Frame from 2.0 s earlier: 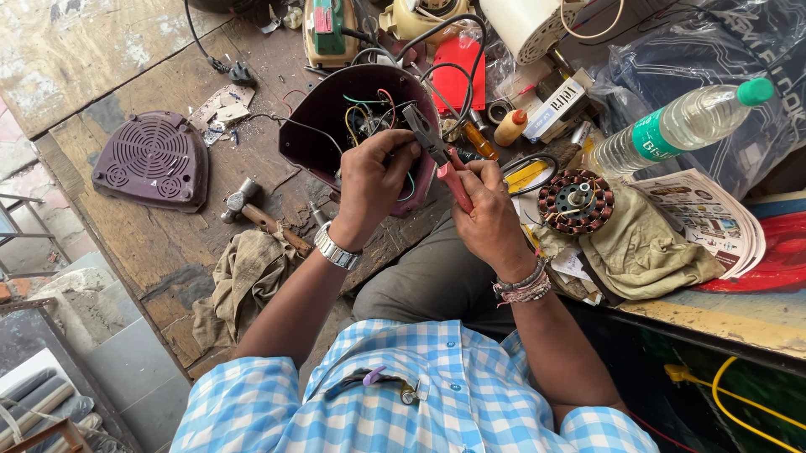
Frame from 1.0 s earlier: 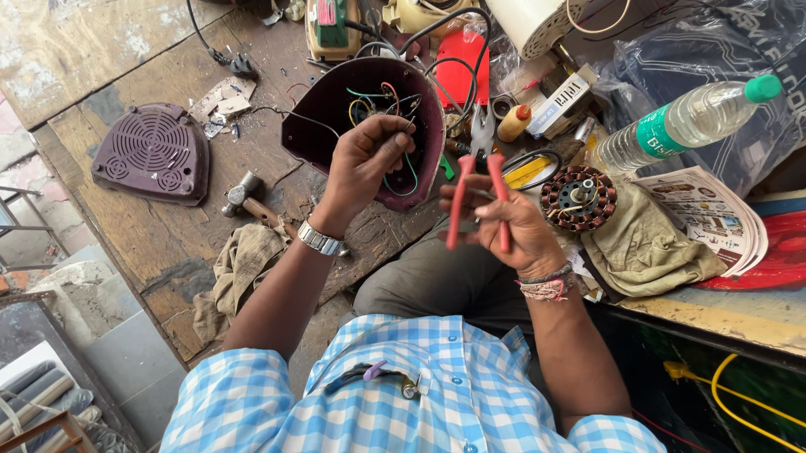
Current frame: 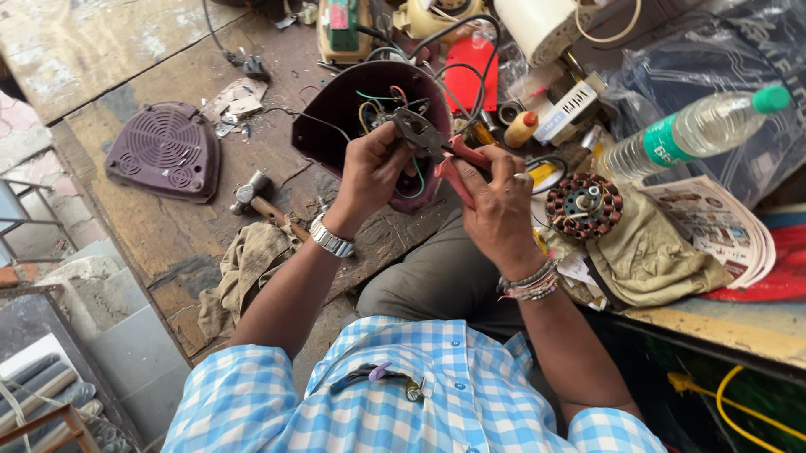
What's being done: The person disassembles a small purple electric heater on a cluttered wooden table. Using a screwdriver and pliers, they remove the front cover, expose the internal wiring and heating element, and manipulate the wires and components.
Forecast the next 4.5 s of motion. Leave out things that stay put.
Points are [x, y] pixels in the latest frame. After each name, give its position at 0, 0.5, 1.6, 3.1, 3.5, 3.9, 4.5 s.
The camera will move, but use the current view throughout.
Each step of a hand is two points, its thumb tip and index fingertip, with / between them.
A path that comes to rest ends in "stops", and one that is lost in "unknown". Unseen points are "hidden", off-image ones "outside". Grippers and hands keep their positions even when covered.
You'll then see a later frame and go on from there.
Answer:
red-handled pliers: [443, 150] [447, 134] [438, 167] [384, 219] stops
left hand: [414, 143]/[422, 140] [406, 140]/[414, 138] [397, 135]/[402, 141] [289, 122]/[282, 119] [342, 163]/[287, 141] [323, 116]/[299, 75] [298, 120]/[299, 132]
right hand: [467, 195]/[457, 159] [468, 150]/[452, 130] [472, 221]/[443, 213] [404, 239]/[389, 215] [422, 215]/[418, 201] [429, 202]/[426, 189] [451, 193]/[454, 177]

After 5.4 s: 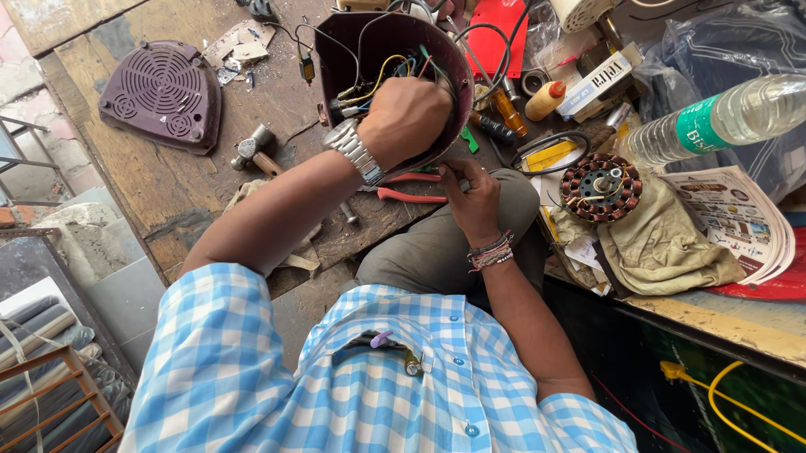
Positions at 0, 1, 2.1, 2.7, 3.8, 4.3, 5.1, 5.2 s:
left hand: [433, 115]/[423, 116] [277, 70]/[257, 75] [298, 62]/[283, 63] [354, 90]/[361, 82] outside/[321, 6] [369, 64]/[362, 76] [224, 45]/[236, 23] [223, 46]/[223, 20]

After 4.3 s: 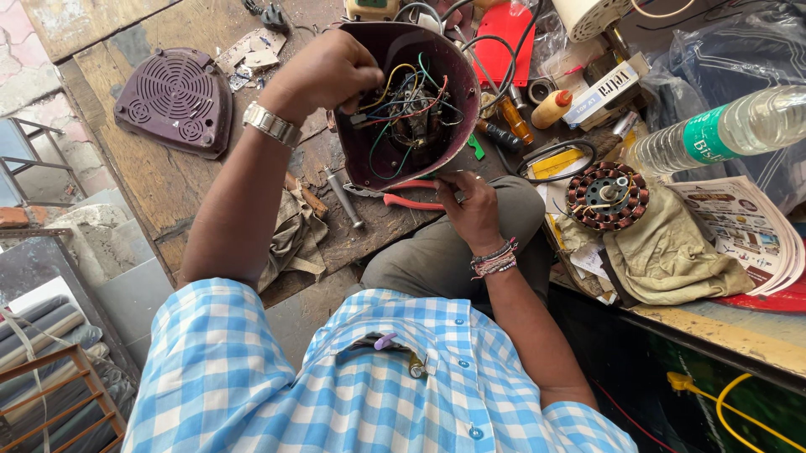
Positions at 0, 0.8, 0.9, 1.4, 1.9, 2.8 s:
dirty beige rag: [290, 235] [290, 235] [290, 235] [290, 235] [293, 209] [336, 157]
left hand: [377, 71]/[369, 83] [235, 52]/[247, 30] [234, 53]/[235, 27] [300, 132]/[279, 158] [261, 188]/[248, 210] [298, 208]/[301, 188]
right hand: [439, 182]/[442, 180] [438, 183]/[442, 179] [438, 183]/[441, 179] [439, 183]/[442, 178] [421, 202]/[425, 200] [326, 231]/[306, 193]

